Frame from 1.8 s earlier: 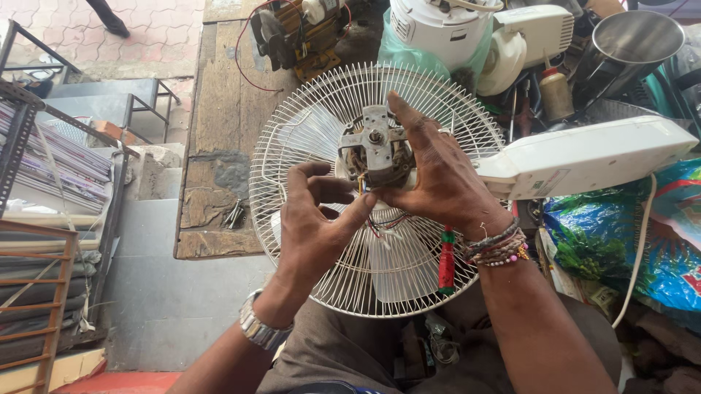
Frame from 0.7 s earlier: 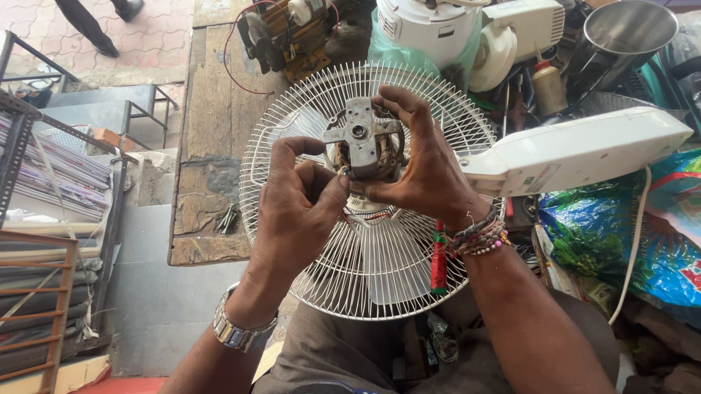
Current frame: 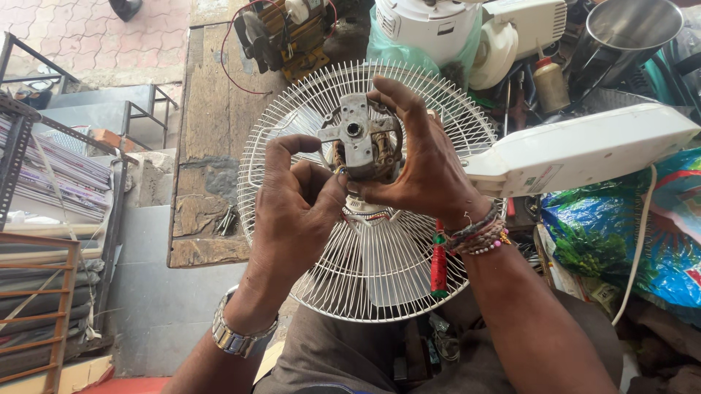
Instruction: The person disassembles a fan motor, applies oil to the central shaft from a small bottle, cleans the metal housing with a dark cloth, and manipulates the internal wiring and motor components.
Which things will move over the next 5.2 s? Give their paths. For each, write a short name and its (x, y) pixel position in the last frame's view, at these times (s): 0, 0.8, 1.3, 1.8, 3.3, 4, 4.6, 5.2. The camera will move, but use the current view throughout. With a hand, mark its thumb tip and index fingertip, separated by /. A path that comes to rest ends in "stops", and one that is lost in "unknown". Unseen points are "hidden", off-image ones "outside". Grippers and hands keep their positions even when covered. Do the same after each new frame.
grey metal motor end cover: (358, 136) (348, 212) (328, 252) (328, 252) (328, 252) (328, 252) (366, 258) (422, 197)
copper-wound motor stator: (370, 150) (370, 150) (370, 150) (366, 163) (367, 166) (363, 157) (399, 178) (483, 50)
left hand: (341, 177)/(315, 147) (317, 187)/(271, 136) (313, 182)/(298, 155) (351, 207)/(342, 126) (363, 207)/(351, 136) (356, 204)/(345, 122) (395, 189)/(388, 129) (451, 104)/outside
right hand: (352, 190)/(383, 78) (351, 240)/(318, 159) (454, 166)/(450, 121) (390, 197)/(401, 106) (385, 202)/(391, 102) (378, 207)/(407, 85) (408, 188)/(445, 106) (505, 131)/(538, 46)

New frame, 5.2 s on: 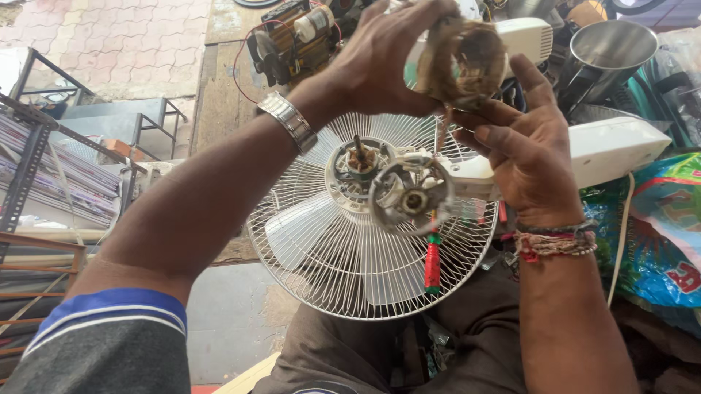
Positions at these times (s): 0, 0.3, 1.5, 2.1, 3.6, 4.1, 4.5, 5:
grey metal motor end cover: (412, 195) (395, 193) (436, 128) (417, 133) (401, 135) (463, 95) (480, 115) (470, 117)
copper-wound motor stator: (464, 62) (431, 83) (403, 99) stops
left hand: (439, 111)/(451, 14) (411, 123)/(414, 55) (322, 137)/(311, 100) (351, 180)/(346, 144) (285, 142)/(289, 137) (367, 190)/(327, 122) (372, 194)/(334, 127) (399, 106)/(385, 21)
right hand: (486, 134)/(517, 60) (455, 129)/(466, 77) (484, 123)/(479, 100) (521, 129)/(519, 120) (409, 174)/(429, 112) (479, 115)/(516, 66) (510, 123)/(516, 91) (497, 119)/(521, 78)

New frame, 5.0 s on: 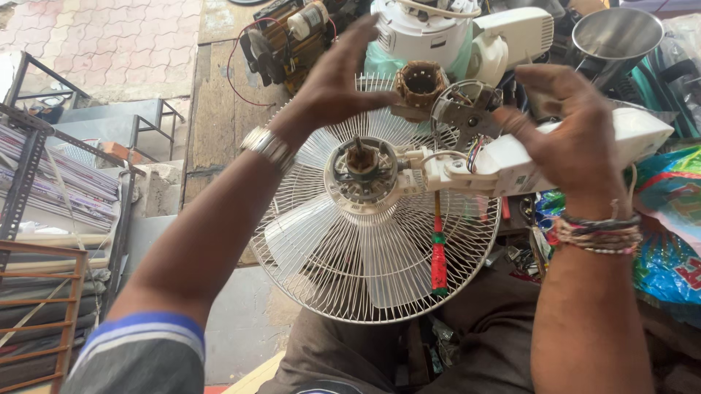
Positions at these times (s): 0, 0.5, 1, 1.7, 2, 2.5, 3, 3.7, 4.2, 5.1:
grey metal motor end cover: (467, 112) (461, 108) (451, 114) (443, 112) stops
copper-wound motor stator: (421, 89) (415, 83) (394, 99) stops
left hand: (394, 103)/(376, 15) (411, 119)/(429, 31) (386, 98)/(376, 42) (381, 181)/(349, 121) (367, 184)/(348, 122) (379, 180)/(350, 137) (377, 181)/(345, 115) (369, 190)/(340, 114) (376, 187)/(346, 119) (363, 189)/(343, 113)
right hand: (494, 112)/(518, 69) (479, 135)/(503, 83) (475, 137)/(487, 97) (467, 136)/(473, 112) (468, 137)/(471, 117) (466, 138)/(470, 119) stops

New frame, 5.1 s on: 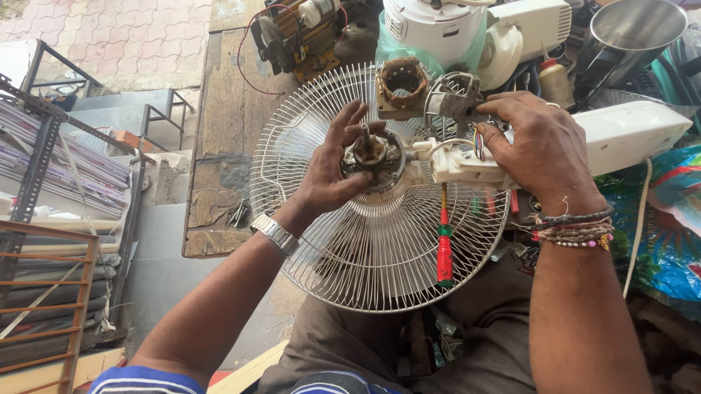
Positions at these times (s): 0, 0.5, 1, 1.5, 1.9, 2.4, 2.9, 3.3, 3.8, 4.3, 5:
small oil bottle with red cap: (555, 84) (555, 84) (555, 84) (555, 84) (555, 84) (555, 84) (555, 84) (555, 84) (555, 84) (569, 62) (588, 31)
left hand: (373, 177)/(354, 100) (386, 171)/(351, 112) (389, 169)/(355, 111) (381, 173)/(355, 102) (384, 171)/(363, 121) (383, 168)/(373, 138) (382, 159)/(370, 131) (330, 127)/(340, 120) (327, 117)/(341, 126) (330, 124)/(343, 127) (332, 127)/(344, 133)
right hand: (477, 128)/(483, 111) (476, 128)/(481, 109) (474, 127)/(480, 111) (477, 127)/(481, 110) (476, 127)/(482, 111) (478, 124)/(483, 109) (478, 125)/(483, 110) (571, 85)/(578, 72) (687, 70)/outside (553, 93)/(544, 78) (584, 19)/(602, 28)

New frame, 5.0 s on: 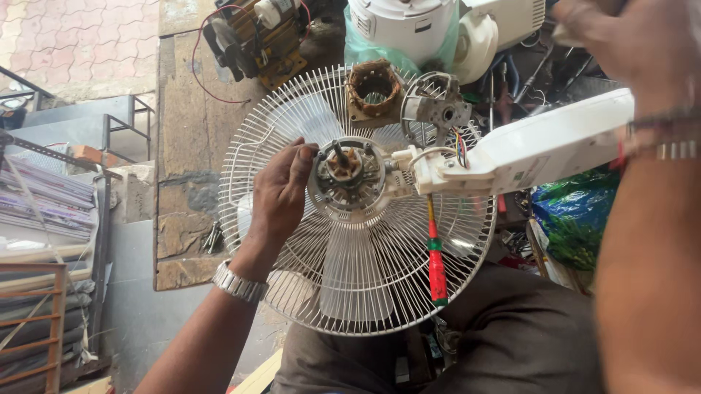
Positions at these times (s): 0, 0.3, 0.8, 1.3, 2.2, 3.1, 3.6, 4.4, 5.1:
small oil bottle with red cap: (572, 30) (483, 196) (400, 221) (389, 210) (384, 214) (391, 210) (398, 211) (391, 210) (387, 211)
right hand: (566, 17)/(584, 24) (471, 232)/(511, 192) (387, 240)/(394, 205) (379, 236)/(387, 196) (379, 240)/(380, 204) (385, 234)/(390, 197) (389, 235)/(395, 195) (385, 233)/(391, 196) (379, 234)/(388, 196)

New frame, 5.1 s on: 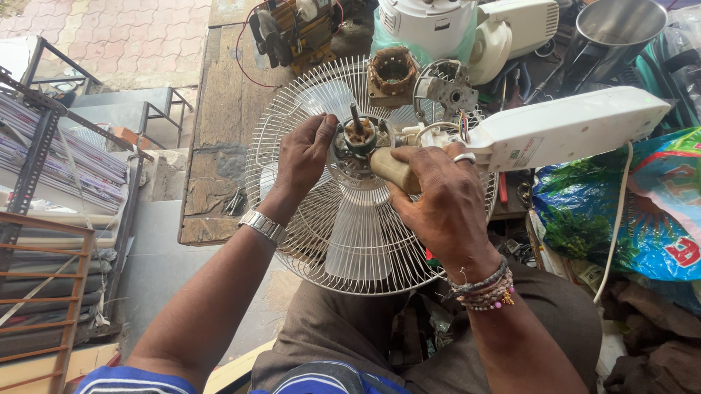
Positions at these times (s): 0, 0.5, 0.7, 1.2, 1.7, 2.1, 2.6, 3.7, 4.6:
small oil bottle with red cap: (395, 170) (509, 111) (522, 109) (525, 109) (524, 110) (521, 111) (515, 113) (408, 162) (376, 177)
left hand: (332, 118)/(336, 135) (371, 148)/(354, 115) (371, 145)/(357, 113) (362, 162)/(362, 102) (367, 157)/(351, 79) (358, 160)/(352, 79) (367, 158)/(354, 89) (314, 113)/(311, 83) (316, 115)/(322, 92)
right hand: (387, 187)/(398, 150) (513, 123)/(535, 98) (528, 122)/(551, 98) (529, 122)/(553, 96) (528, 123)/(553, 97) (526, 123)/(548, 97) (518, 125)/(543, 99) (395, 178)/(411, 141) (366, 197)/(375, 158)

